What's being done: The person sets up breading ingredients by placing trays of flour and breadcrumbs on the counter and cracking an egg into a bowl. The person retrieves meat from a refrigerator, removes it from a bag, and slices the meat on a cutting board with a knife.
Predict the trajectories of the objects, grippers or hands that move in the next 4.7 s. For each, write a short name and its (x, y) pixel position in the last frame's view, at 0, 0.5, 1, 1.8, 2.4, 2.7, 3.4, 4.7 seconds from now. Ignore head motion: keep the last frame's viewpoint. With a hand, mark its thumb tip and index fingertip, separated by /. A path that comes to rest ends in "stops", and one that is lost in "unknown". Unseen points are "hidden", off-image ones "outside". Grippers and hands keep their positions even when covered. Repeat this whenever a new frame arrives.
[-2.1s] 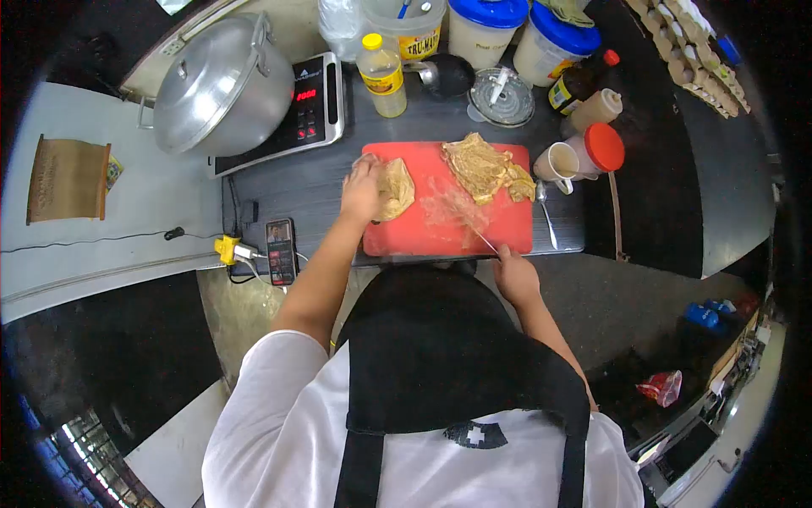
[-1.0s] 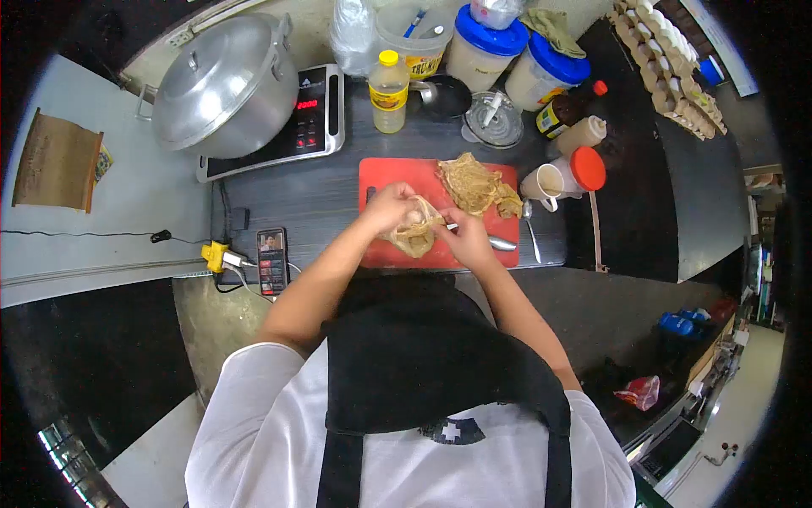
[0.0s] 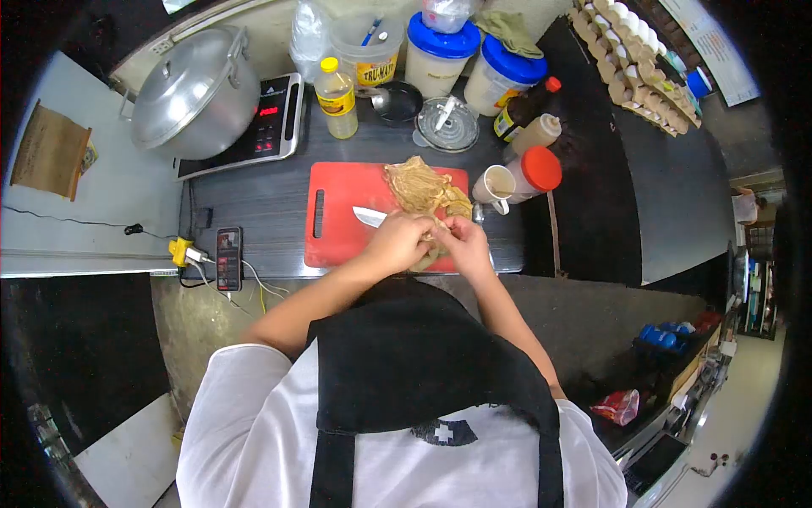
flat slice of marinated meat: (428, 248) (433, 233) (391, 179) (450, 381) (415, 502) (418, 458) (419, 241) (439, 228)
small clear plastic bag: (431, 244) (442, 234) (469, 241) (371, 455) (281, 485) (337, 481) (471, 389) hidden
left hand: (431, 246)/(430, 233) (426, 229)/(421, 217) (367, 177)/(372, 170) (461, 374)/(469, 366) (427, 505)/(433, 499) (426, 455)/(433, 448) (418, 226)/(422, 217) (448, 223)/(435, 218)
right hand: (436, 228)/(436, 231) (465, 225)/(457, 222) (511, 274)/(503, 266) (369, 469)/(366, 467) (280, 491)/(280, 489) (344, 492)/(342, 489) (470, 395)/(469, 398) (553, 455)/(542, 457)

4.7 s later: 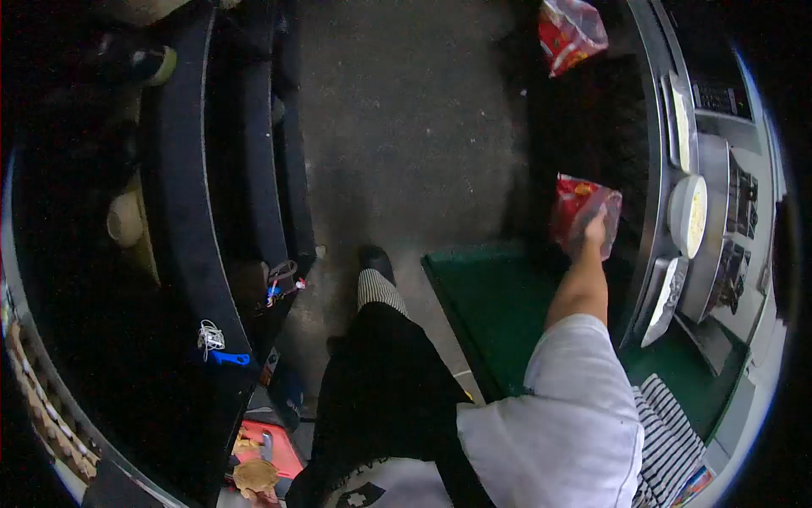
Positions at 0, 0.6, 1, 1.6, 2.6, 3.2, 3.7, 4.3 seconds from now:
steel kitchen knife: (266, 446) (266, 446) (266, 446) (268, 445) (280, 449) (278, 448) (280, 446) (291, 449)
flat slice of marinated meat: (255, 476) (271, 496) (298, 504) (270, 478) (263, 466) stops
left hand: (250, 484)/(250, 475) outside/(268, 503) outside/(287, 503) (257, 481)/(254, 475) (277, 467)/(272, 466) stops
right hand: (602, 212)/(598, 218) (376, 343)/(377, 334) (280, 469)/(272, 469) (286, 458)/(277, 450) (288, 460)/(288, 452) (287, 460)/(287, 452) (289, 458)/(290, 449) (297, 461)/(297, 453)

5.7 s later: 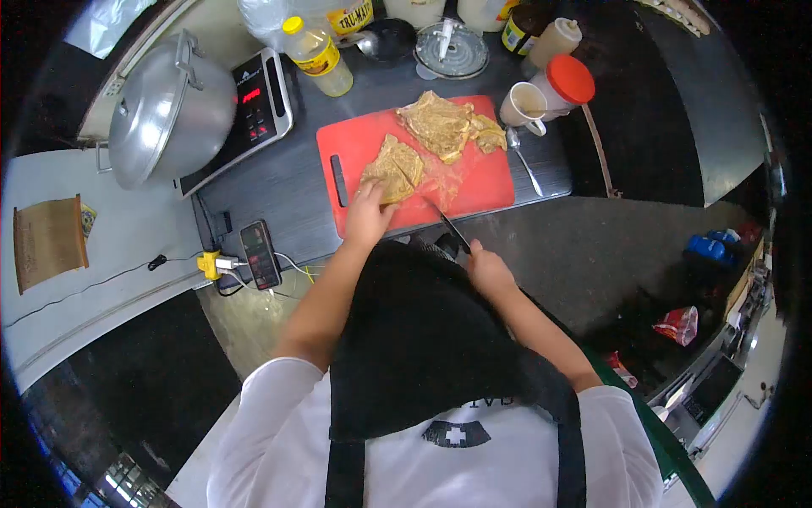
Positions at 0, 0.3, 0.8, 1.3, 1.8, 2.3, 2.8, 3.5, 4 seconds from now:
steel kitchen knife: (455, 231) (419, 213) (411, 206) (414, 211) (419, 213) (417, 218) (411, 207) (420, 230) (424, 240)
left hand: (396, 204)/(388, 185) (389, 206)/(383, 185) (389, 203)/(383, 185) (388, 205)/(383, 194) (389, 204)/(384, 193) (386, 205)/(382, 196) (391, 204)/(390, 196) (386, 199)/(387, 191) (377, 203)/(374, 184)
right hand: (474, 256)/(476, 252) (434, 238)/(436, 233) (425, 234)/(427, 231) (427, 238)/(430, 237) (431, 236)/(434, 237) (431, 246)/(433, 241) (422, 236)/(425, 231) (433, 263)/(438, 254) (442, 276)/(444, 272)

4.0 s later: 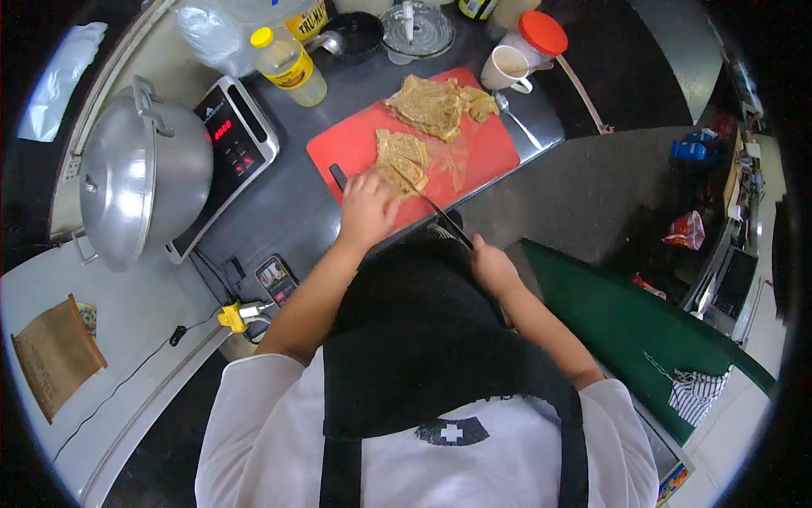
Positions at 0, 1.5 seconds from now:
steel kitchen knife: (449, 222) (444, 180)
flat slice of marinated meat: (400, 164) (435, 117)
left hand: (399, 199)/(390, 181) (420, 102)/(415, 98)
right hand: (479, 252)/(477, 248) (537, 209)/(539, 195)

